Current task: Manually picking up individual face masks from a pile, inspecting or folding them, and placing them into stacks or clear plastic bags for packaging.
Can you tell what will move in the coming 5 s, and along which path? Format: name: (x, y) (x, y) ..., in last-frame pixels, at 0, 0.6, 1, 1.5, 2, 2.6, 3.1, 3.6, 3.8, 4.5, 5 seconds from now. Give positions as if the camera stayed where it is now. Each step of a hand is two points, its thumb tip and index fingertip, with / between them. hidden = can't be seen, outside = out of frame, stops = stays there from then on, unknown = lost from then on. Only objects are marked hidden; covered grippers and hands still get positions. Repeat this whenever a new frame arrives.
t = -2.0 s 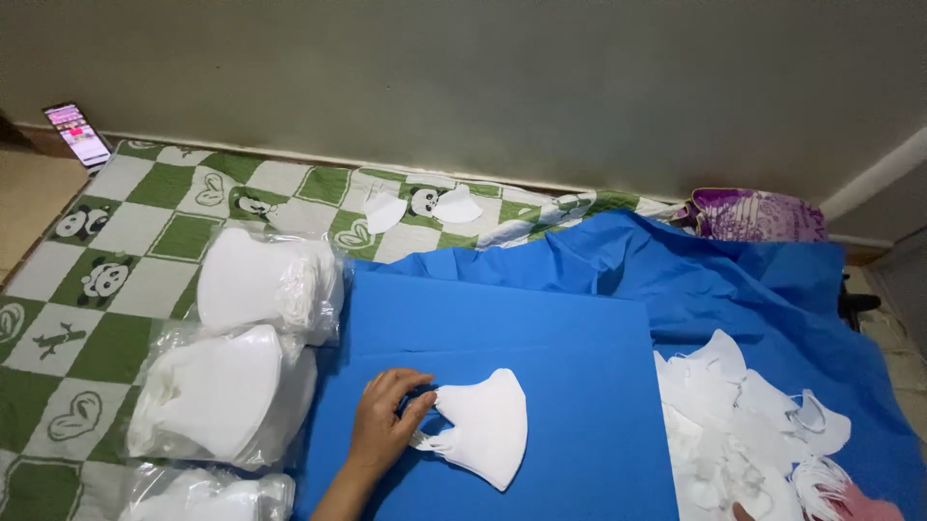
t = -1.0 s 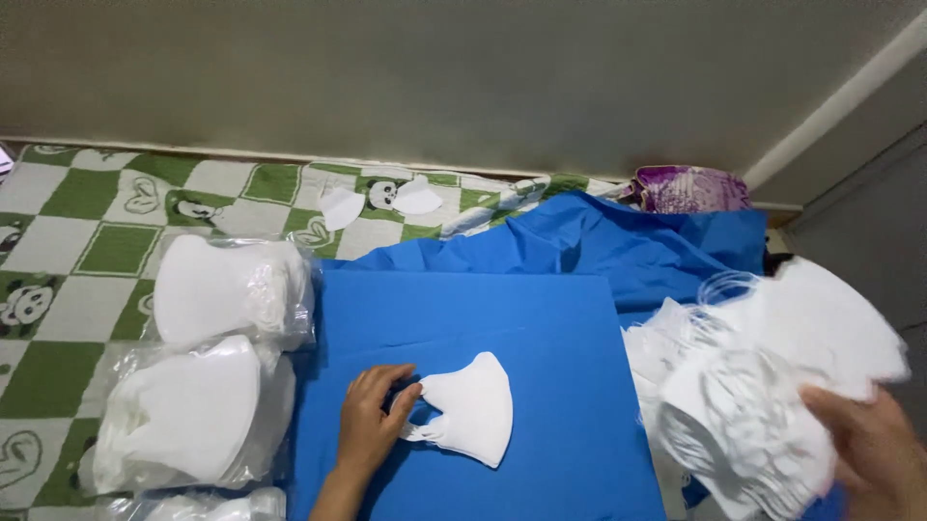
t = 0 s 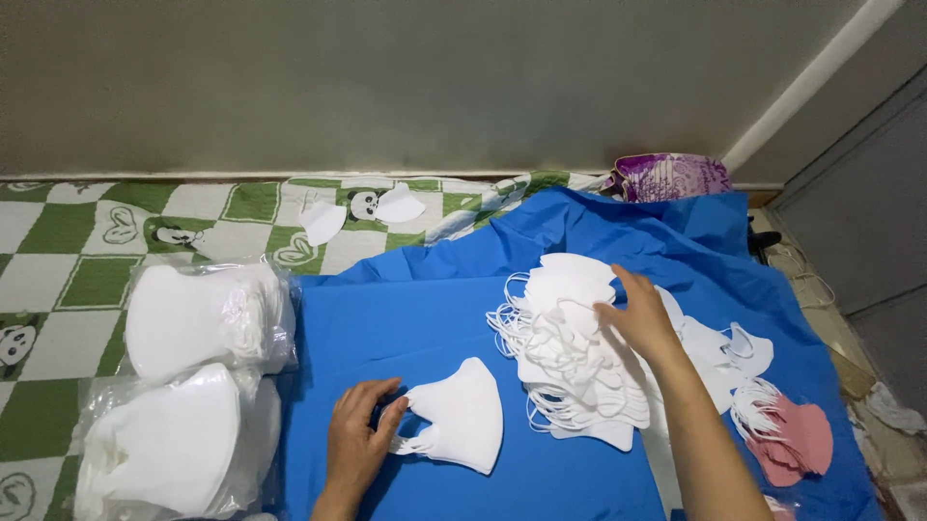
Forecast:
white face mask: hidden (589, 301) (580, 355) (480, 454) (429, 428) (442, 418) (434, 416) (434, 416) (434, 416) (434, 416) hidden
white face mask: hidden hidden hidden hidden hidden hidden (576, 303) (561, 315) (578, 384) (475, 429) (455, 414)
left hand: (408, 402)/(399, 386) (409, 401)/(401, 387) (404, 400)/(400, 383) (446, 440)/(449, 429) (402, 405)/(400, 387) (399, 415)/(395, 394) (412, 405)/(388, 382) (410, 408)/(390, 388) (408, 405)/(390, 383) (404, 428)/(407, 404) (397, 418)/(396, 388)
right hand: (598, 310)/(613, 268) (592, 288)/(588, 278) (623, 344)/(614, 343) (552, 435)/(541, 412) (495, 402)/(489, 375) (501, 409)/(498, 383) (591, 307)/(590, 283) (586, 307)/(576, 294) (614, 381)/(594, 372) (507, 437)/(508, 403) (487, 415)/(487, 386)

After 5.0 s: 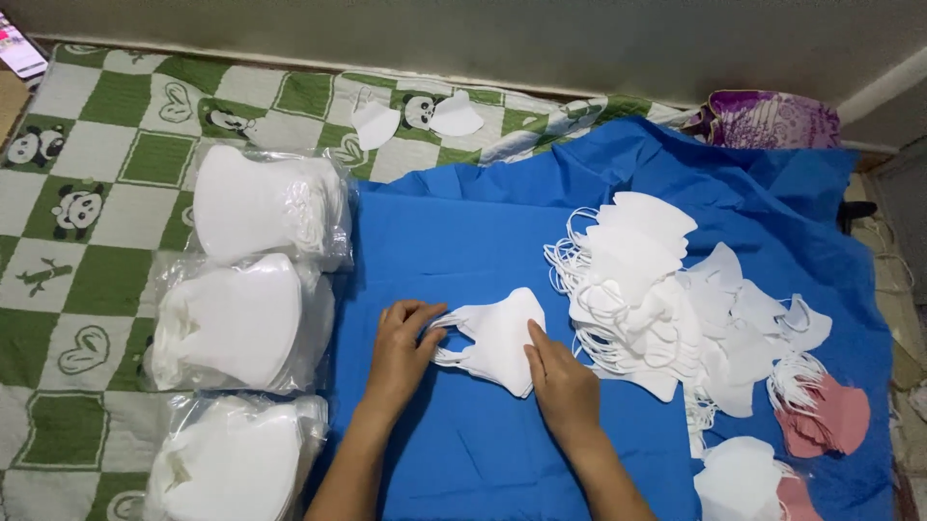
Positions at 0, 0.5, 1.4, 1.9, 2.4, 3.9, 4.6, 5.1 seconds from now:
white face mask: hidden (649, 288) (612, 357) (527, 355) (505, 340) (517, 326) (517, 326) hidden
white face mask: hidden hidden hidden hidden hidden (618, 297) (525, 359) (503, 340)
left hand: (442, 336)/(444, 308) (453, 329)/(447, 306) (470, 353)/(473, 303) (457, 338)/(461, 325) (446, 340)/(451, 313) (456, 324)/(447, 298) (464, 360)/(466, 343) (448, 323)/(450, 309)
right hand: (531, 348)/(535, 321) (654, 305)/(651, 291) (652, 395)/(629, 371) (559, 375)/(552, 354) (536, 359)/(530, 332) (665, 300)/(653, 283) (556, 362)/(557, 340) (534, 346)/(540, 321)

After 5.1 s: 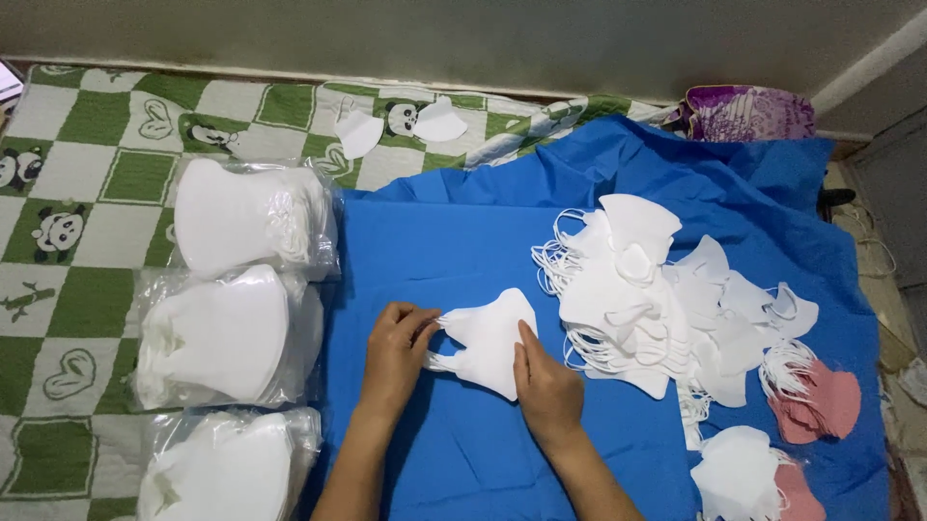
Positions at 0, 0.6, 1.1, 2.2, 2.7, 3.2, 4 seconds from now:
white face mask: (597, 301) (597, 301) (635, 353) (512, 362) (491, 347) (501, 346) (501, 346)
right hand: (522, 348)/(527, 322) (575, 342)/(577, 317) (677, 355)/(695, 319) (546, 362)/(547, 331) (522, 352)/(526, 325) (630, 302)/(635, 283) (621, 295)/(640, 275)

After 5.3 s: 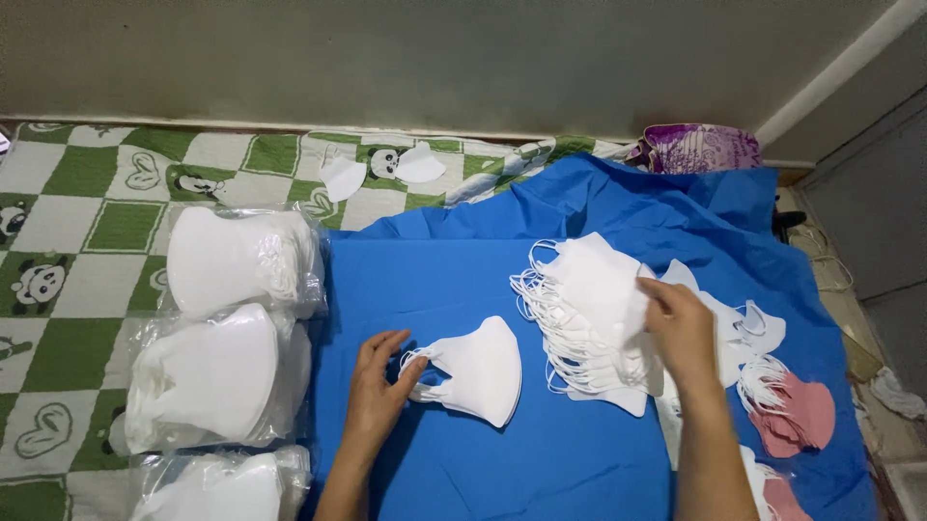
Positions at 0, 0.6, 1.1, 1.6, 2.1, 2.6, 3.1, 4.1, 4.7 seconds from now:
white face mask: (634, 318) (580, 381) (525, 407) (479, 368) (474, 368) (478, 370) (478, 370) hidden hidden
white face mask: hidden hidden hidden (592, 275) (592, 275) (592, 275) (599, 295) (486, 373) (474, 370)
left hand: (427, 362)/(409, 335) (536, 425)/(529, 379) (487, 414)/(482, 409) (423, 359)/(425, 341) (419, 366)/(419, 346) (427, 362)/(411, 337) (419, 358)/(405, 328) (424, 363)/(427, 349) (418, 369)/(425, 351)
right hand: (654, 308)/(645, 285) (620, 425)/(621, 392) (568, 428)/(560, 406) (517, 388)/(510, 357) (523, 382)/(521, 359) (564, 308)/(575, 279) (627, 310)/(628, 263) (525, 384)/(521, 356) (512, 381)/(515, 345)

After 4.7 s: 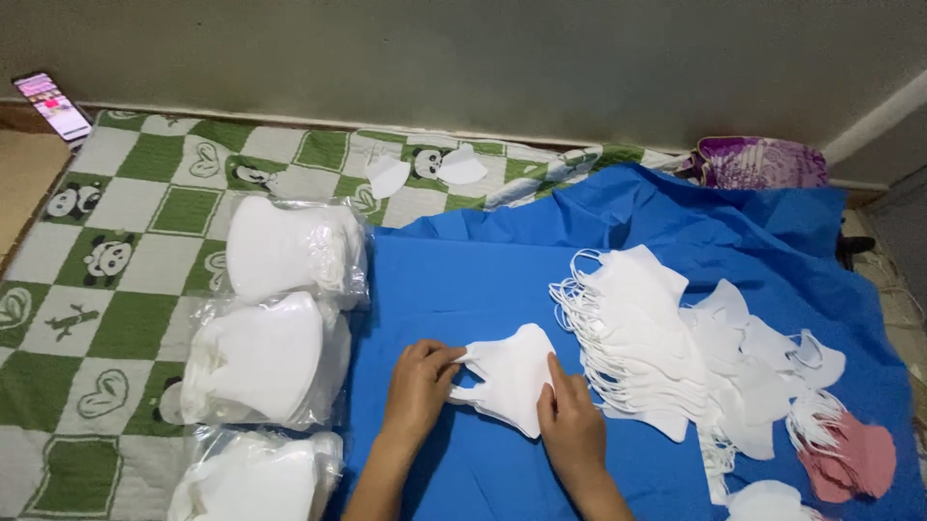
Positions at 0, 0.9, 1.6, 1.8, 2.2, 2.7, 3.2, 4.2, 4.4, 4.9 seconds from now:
white face mask: (640, 294) (640, 294) (642, 312) (653, 321) (664, 332) (661, 314) (675, 333) (525, 377) (520, 374) (533, 367)
left hand: (456, 371)/(462, 354) (471, 371)/(455, 336) (467, 372)/(453, 338) (466, 372)/(452, 339) (468, 374)/(454, 341) (468, 375)/(454, 341) (487, 374)/(478, 334) (460, 366)/(461, 353) (456, 370)/(458, 350) (465, 368)/(449, 339)
right hand: (548, 393)/(554, 356) (639, 338)/(657, 312) (673, 327)/(665, 311) (691, 344)/(680, 326) (704, 363)/(697, 343) (674, 327)/(692, 299) (708, 352)/(694, 339) (560, 383)/(554, 357) (553, 383)/(548, 356) (629, 361)/(629, 338)

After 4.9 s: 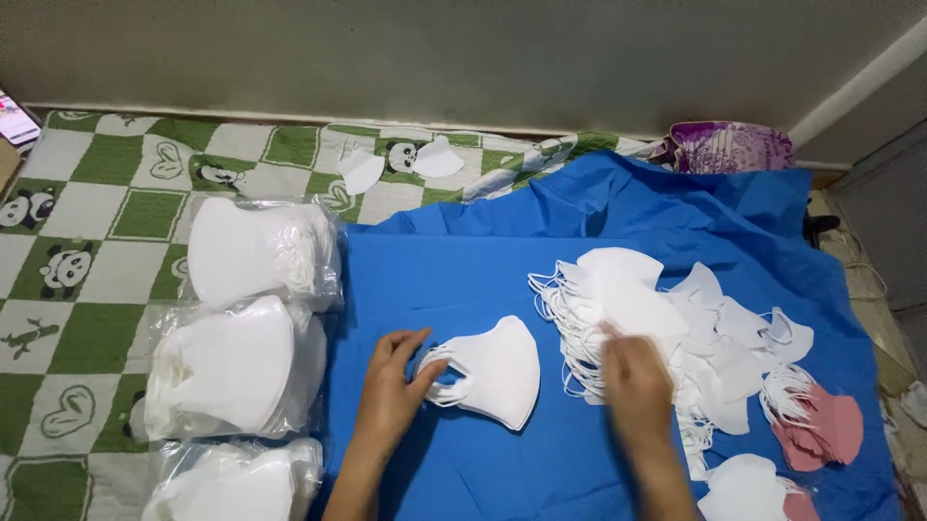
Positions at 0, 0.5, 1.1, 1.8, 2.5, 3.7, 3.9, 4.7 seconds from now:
white face mask: (640, 313) (636, 316) (637, 332) (537, 389) (489, 374) stops
white face mask: hidden hidden hidden hidden (636, 319) (629, 312) (620, 354) (532, 406)
left hand: (443, 365)/(427, 336) (444, 364)/(433, 333) (447, 364)/(438, 334) (467, 379)/(473, 360) (432, 371)/(433, 347) (448, 376)/(442, 345) (462, 383)/(458, 347) (486, 406)/(489, 394)
right hand: (606, 350)/(605, 326) (648, 328)/(661, 280) (667, 321)/(662, 313) (582, 392)/(578, 377) (528, 374)/(525, 348) (645, 328)/(635, 318) (629, 359)/(635, 345) (572, 411)/(572, 365)

